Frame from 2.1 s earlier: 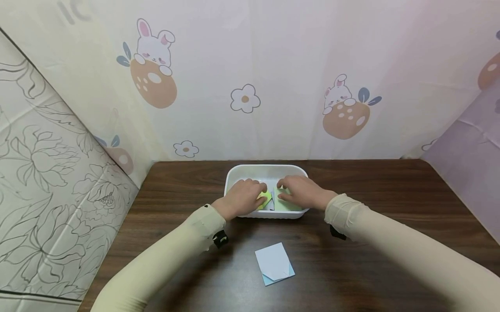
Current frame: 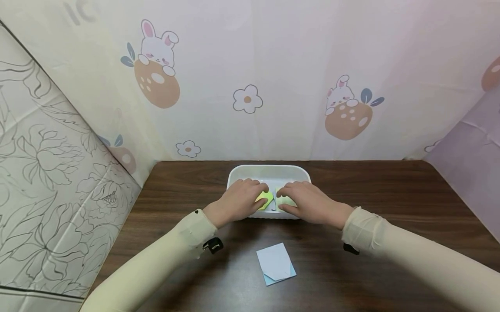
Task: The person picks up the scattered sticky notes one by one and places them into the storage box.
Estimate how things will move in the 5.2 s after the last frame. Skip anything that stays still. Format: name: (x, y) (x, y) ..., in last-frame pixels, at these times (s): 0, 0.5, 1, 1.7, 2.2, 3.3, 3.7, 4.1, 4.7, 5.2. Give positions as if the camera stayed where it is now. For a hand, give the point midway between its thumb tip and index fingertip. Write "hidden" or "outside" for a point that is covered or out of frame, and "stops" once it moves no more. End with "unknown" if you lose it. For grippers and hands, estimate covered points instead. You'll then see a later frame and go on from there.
white and blue sticky note pad: (277, 263) (277, 263) (277, 263) (277, 263) (277, 263) (277, 266) (275, 264) (273, 259) (270, 250) (267, 243)
left hand: (275, 197) (277, 202) (282, 210) (283, 240) (282, 251) (285, 261) (282, 249) (284, 245) (280, 237) (277, 230)
right hand: (286, 203) (286, 207) (286, 214) (288, 232) (291, 241) (291, 241) (293, 239) (292, 238) (293, 230) (294, 227)

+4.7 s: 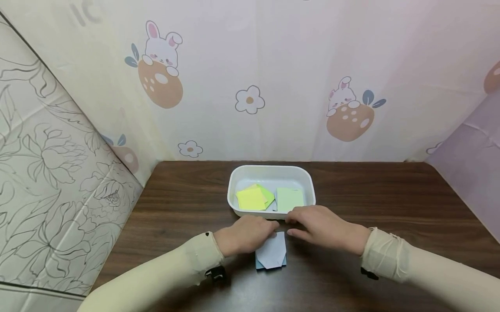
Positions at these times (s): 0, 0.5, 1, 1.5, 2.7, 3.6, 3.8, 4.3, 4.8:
white and blue sticky note pad: (271, 250) (268, 243) (268, 235) (265, 226) (261, 206) (258, 197) (258, 196) (258, 192) (258, 190)
left hand: (282, 237) (279, 230) (277, 223) (273, 213) (265, 193) (263, 185) (262, 183) (262, 181) (262, 178)
right hand: (295, 230) (295, 227) (295, 223) (294, 219) (292, 207) (289, 202) stops

